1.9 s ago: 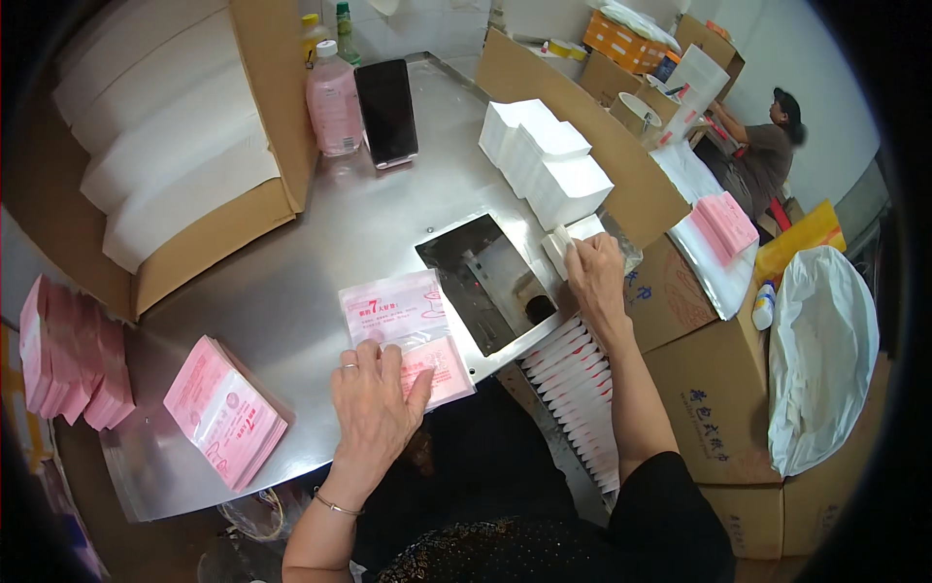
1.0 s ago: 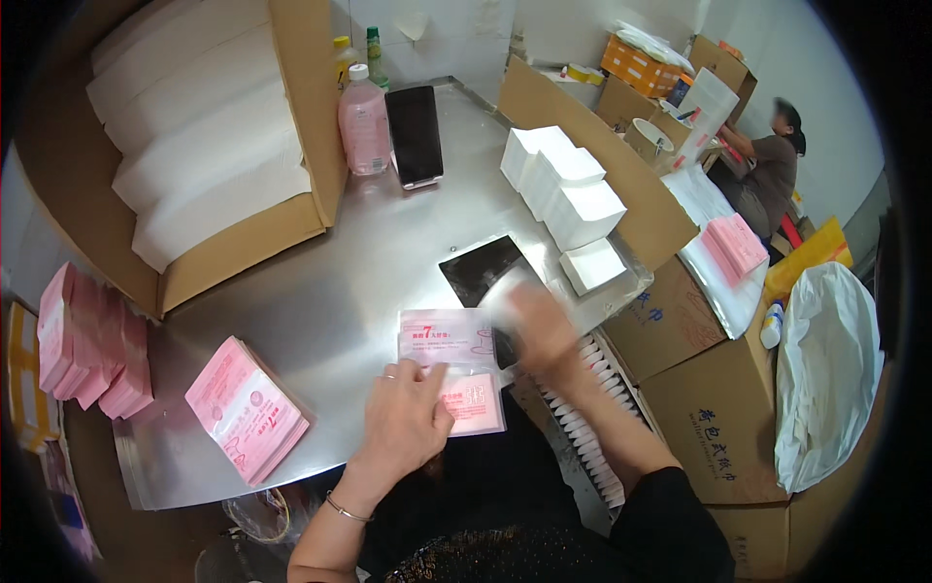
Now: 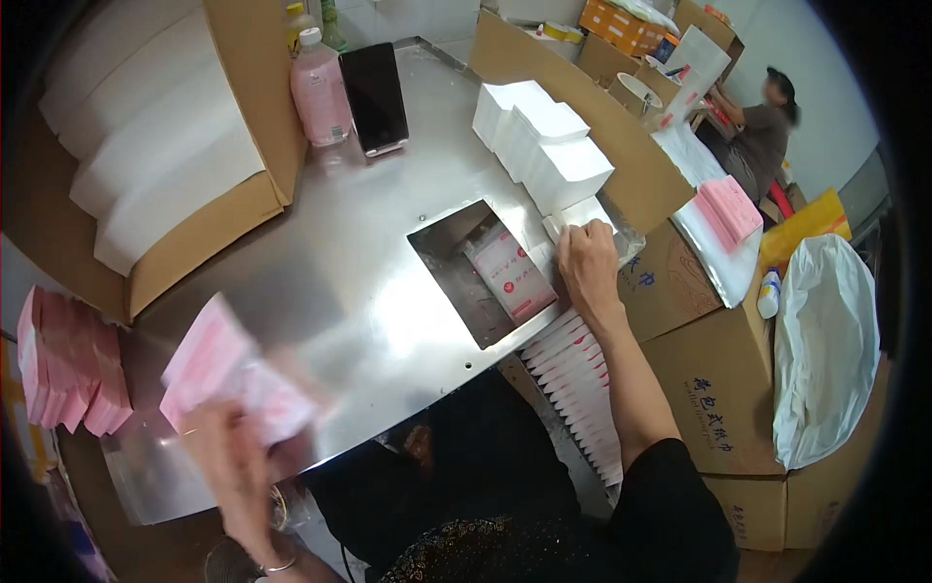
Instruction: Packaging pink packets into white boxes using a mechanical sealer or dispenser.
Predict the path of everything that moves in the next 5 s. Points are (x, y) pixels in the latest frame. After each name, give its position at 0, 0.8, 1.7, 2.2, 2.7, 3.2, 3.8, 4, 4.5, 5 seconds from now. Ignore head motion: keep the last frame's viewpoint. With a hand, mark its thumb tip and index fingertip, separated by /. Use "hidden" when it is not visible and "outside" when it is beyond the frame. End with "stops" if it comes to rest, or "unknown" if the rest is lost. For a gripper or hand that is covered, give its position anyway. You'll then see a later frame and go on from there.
pink plastic tissue wrapper: (240, 376) (399, 326) (421, 342) (462, 279) (508, 278) hidden hidden hidden hidden hidden
pink plastic tissue wrapper: hidden (215, 415) (215, 415) (215, 415) (220, 400) (207, 408) (429, 341) (406, 322) (398, 325) (420, 330)
folded white tissue bundle: (561, 226) (368, 306) hidden hidden hidden hidden hidden hidden hidden hidden
folded white tissue bundle: hidden hidden (569, 238) (569, 238) (604, 207) (570, 156) (536, 180) (415, 360) (374, 332) (435, 363)
left hand: (257, 430)/(250, 412) (403, 371)/(384, 326) (420, 389)/(408, 347) (378, 430)/(381, 395) (221, 425)/(197, 401) (205, 421)/(204, 421) (429, 373)/(422, 354) (419, 390)/(385, 333) (424, 366)/(391, 326) (432, 363)/(410, 333)
right hand: (565, 241)/(570, 242) (513, 275)/(515, 260) (479, 343)/(464, 320) (471, 283)/(477, 283) (605, 215)/(608, 217) (555, 177)/(563, 175) (540, 209)/(534, 181) (423, 391)/(410, 373) (553, 176)/(563, 169) (558, 178)/(562, 167)

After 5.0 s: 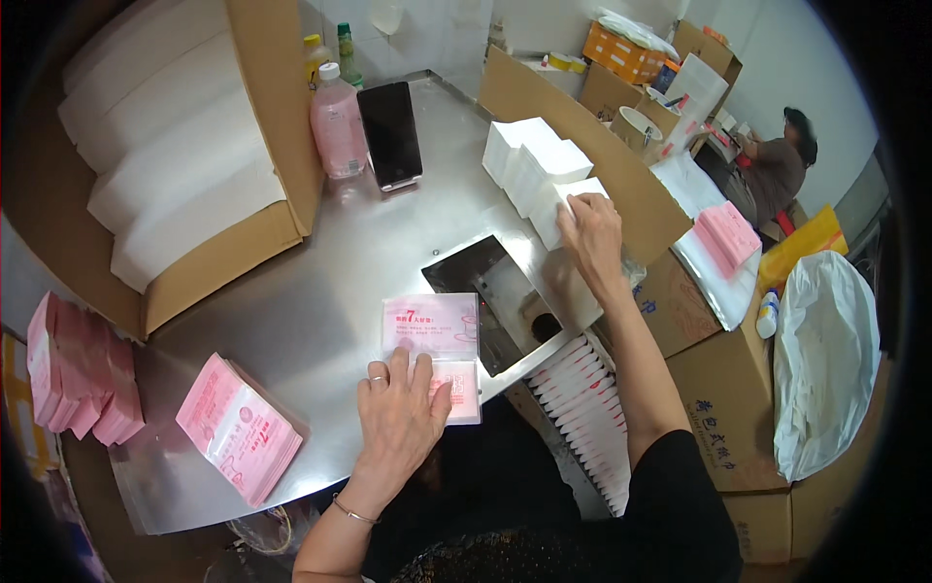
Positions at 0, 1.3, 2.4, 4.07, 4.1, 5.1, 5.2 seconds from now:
pink plastic tissue wrapper: (433, 357) (530, 326) hidden hidden hidden hidden hidden
pink plastic tissue wrapper: (237, 427) (238, 422) (428, 373) (433, 323) (430, 316) (488, 319) (517, 320)
stack of white tissues: (568, 213) (566, 217) (570, 253) stops
left hand: (443, 389)/(423, 360) (231, 469)/(215, 449) (423, 397)/(423, 390) (444, 399)/(422, 343) (439, 399)/(420, 345) (360, 457)/(358, 442) (261, 467)/(245, 449)
right hand: (565, 210)/(569, 199) (555, 221)/(570, 196) (580, 243)/(575, 232) (429, 349)/(405, 305) (430, 342)/(409, 297) (502, 312)/(511, 314) (532, 282)/(540, 275)

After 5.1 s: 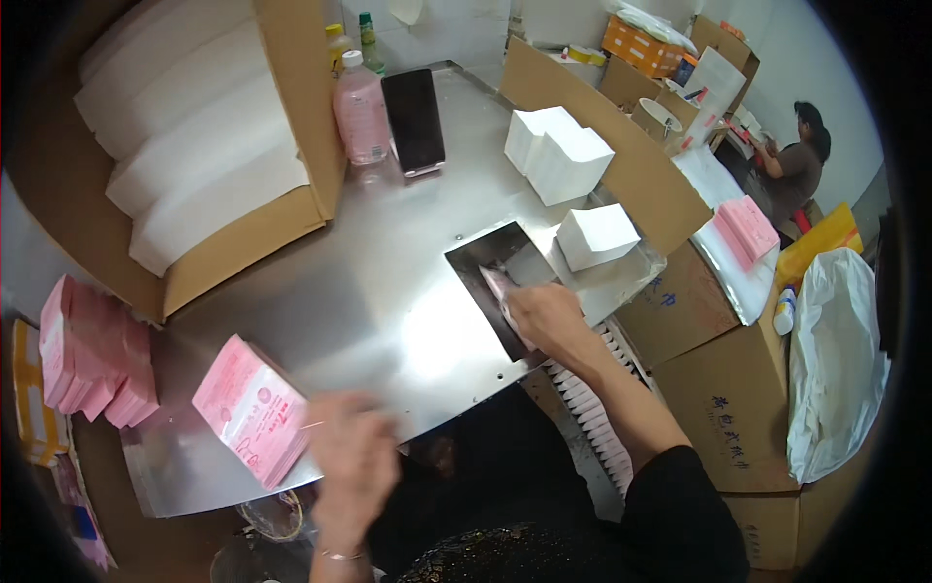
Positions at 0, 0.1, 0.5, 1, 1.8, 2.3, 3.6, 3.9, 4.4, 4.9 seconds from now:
pink plastic tissue wrapper: (505, 303) (535, 303) (535, 303) hidden hidden hidden hidden hidden hidden hidden
pink plastic tissue wrapper: (252, 408) (243, 407) (295, 374) (453, 355) (422, 350) (432, 344) (537, 294) hidden hidden hidden
pink plastic tissue wrapper: hidden hidden hidden (249, 413) (249, 413) (249, 413) (324, 361) (436, 339) (424, 338) (461, 351)
folded white tissue bundle: hidden hidden (577, 220) (590, 218) (391, 362) (443, 378) hidden hidden hidden hidden
folded white tissue bundle: hidden hidden hidden hidden hidden hidden (578, 224) (438, 396) (393, 336) (469, 386)
left hand: (373, 443)/(371, 427) (271, 452)/(254, 434) (294, 433)/(292, 414) (433, 395)/(443, 367) (446, 377)/(413, 338) (447, 370)/(419, 351) (325, 424)/(328, 405) (435, 401)/(415, 349) (431, 378)/(410, 333) (450, 385)/(435, 356)
right hand: (519, 297)/(527, 299) (550, 266)/(557, 259) (582, 233)/(588, 235) (575, 250)/(571, 231) (580, 236)/(586, 238) (596, 238)/(592, 228) (588, 240)/(588, 228) (462, 399)/(445, 374) (571, 244)/(577, 231) (566, 282)/(558, 254)

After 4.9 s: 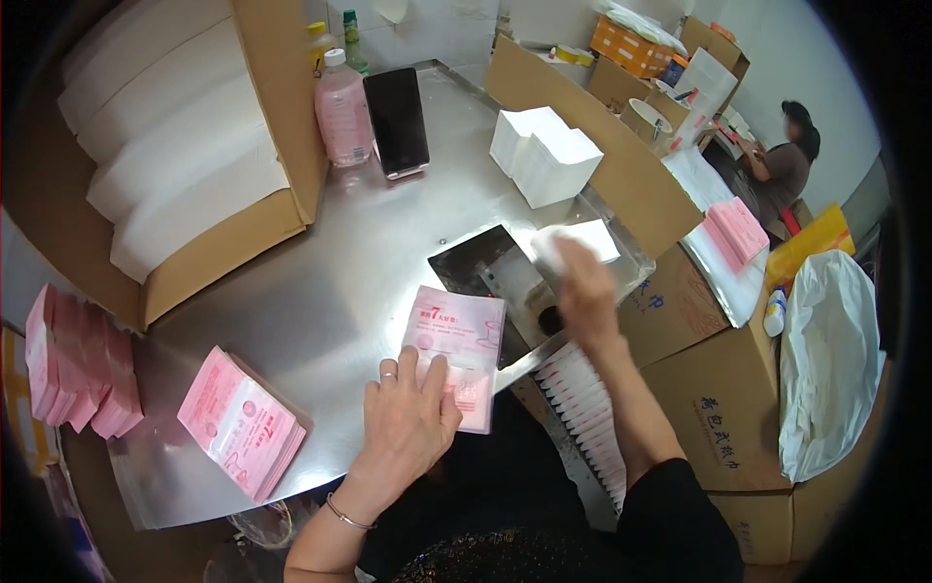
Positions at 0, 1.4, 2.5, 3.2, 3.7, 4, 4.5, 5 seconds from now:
pink plastic tissue wrapper: (451, 357) (542, 329) hidden hidden hidden hidden hidden hidden
pink plastic tissue wrapper: (239, 421) (413, 364) (423, 345) (442, 313) (534, 313) (534, 313) hidden hidden
pink plastic tissue wrapper: hidden (240, 423) (240, 423) (240, 423) (240, 416) (304, 380) (418, 328) (394, 354)
stack of white tissues: (585, 245) (585, 245) (585, 245) (585, 245) (585, 245) (585, 245) (585, 245) (564, 260)
folded white tissue bundle: hidden (566, 231) (394, 370) hidden hidden hidden hidden hidden
folded white tissue bundle: hidden hidden hidden hidden (562, 243) (559, 242) (476, 295) (360, 363)
left hand: (441, 392)/(426, 364) (411, 399)/(420, 378) (437, 379)/(405, 345) (427, 406)/(420, 341) (232, 459)/(224, 447) (305, 434)/(304, 414) (445, 395)/(414, 336) (417, 377)/(382, 342)
right hand: (557, 289)/(550, 261) (576, 245)/(573, 241) (567, 257)/(572, 252) (448, 317)/(445, 305) (559, 260)/(567, 256) (569, 256)/(569, 248) (422, 367)/(412, 344) (548, 280)/(556, 282)

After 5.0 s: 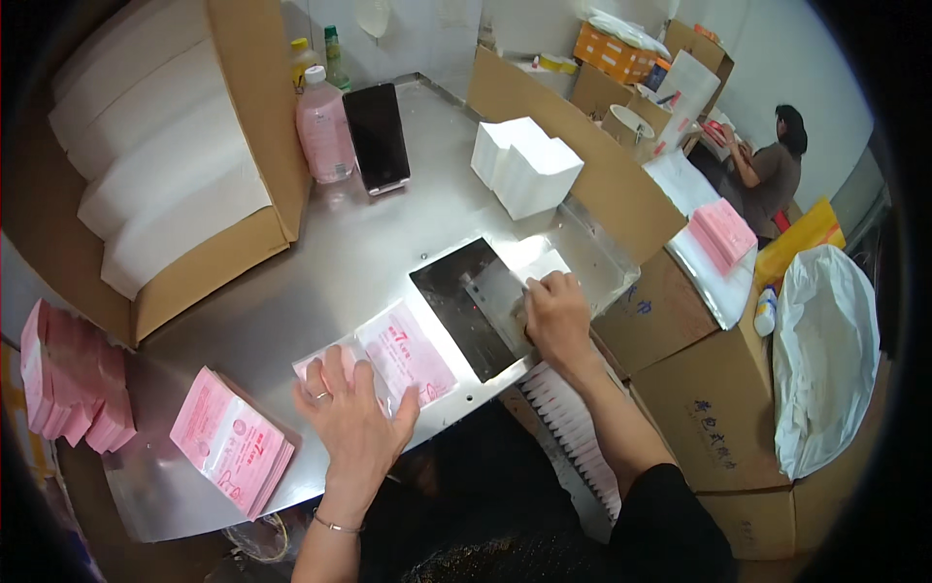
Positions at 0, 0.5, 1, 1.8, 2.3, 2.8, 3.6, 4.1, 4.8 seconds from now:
pink plastic tissue wrapper: (379, 369) (397, 367) (401, 369) (467, 304) (514, 315) hidden hidden hidden hidden
pink plastic tissue wrapper: (229, 440) (229, 440) (229, 440) (229, 440) (235, 441) (230, 434) (393, 376) (409, 375) (393, 369)
double stack of white tissues: (526, 166) (526, 166) (526, 166) (526, 166) (527, 181) (550, 222) stops
folded white tissue bundle: (345, 379) (413, 400) (416, 400) hidden hidden hidden hidden hidden hidden
folded white tissue bundle: hidden hidden hidden hidden hidden hidden (572, 217) (575, 221) (365, 369)
left hand: (402, 392)/(365, 358) (408, 389)/(381, 368) (408, 390)/(380, 368) (393, 436)/(382, 401) (229, 468)/(214, 447) (237, 459)/(235, 450) (408, 408)/(409, 383) (418, 411)/(418, 383) (415, 405)/(388, 359)
right hand: (532, 290)/(539, 291) (530, 165)/(538, 166) (539, 173)/(541, 163) (471, 314)/(477, 313) (494, 135)/(505, 146) (551, 186)/(557, 181) (567, 242)/(567, 222) (556, 258)/(550, 222) (544, 252)/(550, 229)

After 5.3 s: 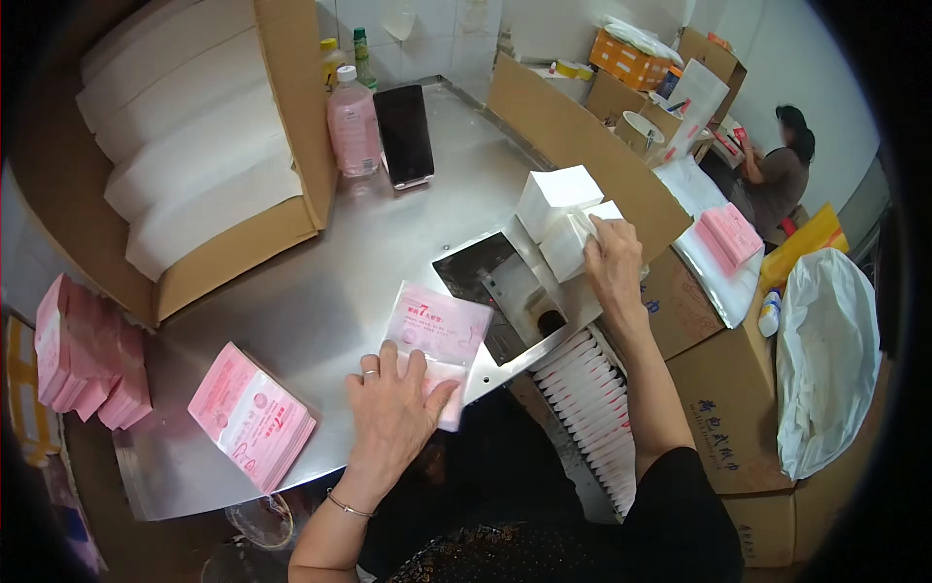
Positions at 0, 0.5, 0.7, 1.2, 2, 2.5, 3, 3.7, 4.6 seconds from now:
pink plastic tissue wrapper: (431, 353) (429, 311) (481, 296) (525, 298) hidden hidden hidden hidden hidden
pink plastic tissue wrapper: (249, 414) (249, 414) (249, 414) (247, 407) (434, 336) (421, 360) (445, 352) (533, 322) hidden
pink plastic tissue wrapper: hidden hidden hidden hidden (249, 415) (249, 415) (249, 415) (248, 413) (408, 361)
folded white tissue bundle: hidden hidden hidden hidden hidden (581, 222) (441, 368) hidden hidden
folded white tissue bundle: hidden hidden hidden hidden hidden hidden hidden (583, 227) (380, 350)
left hand: (451, 388)/(414, 360) (431, 391)/(419, 336) (426, 430)/(424, 398) (245, 435)/(242, 418) (445, 395)/(425, 337) (433, 374)/(404, 347) (434, 395)/(427, 335) (248, 454)/(236, 434) (414, 390)/(397, 342)
right hand: (590, 239)/(589, 226) (425, 326)/(423, 314) (482, 303)/(485, 305) (576, 239)/(584, 241) (426, 367)/(421, 353) (573, 240)/(580, 241) (442, 396)/(424, 368) (563, 252)/(570, 242) (504, 319)/(501, 302)

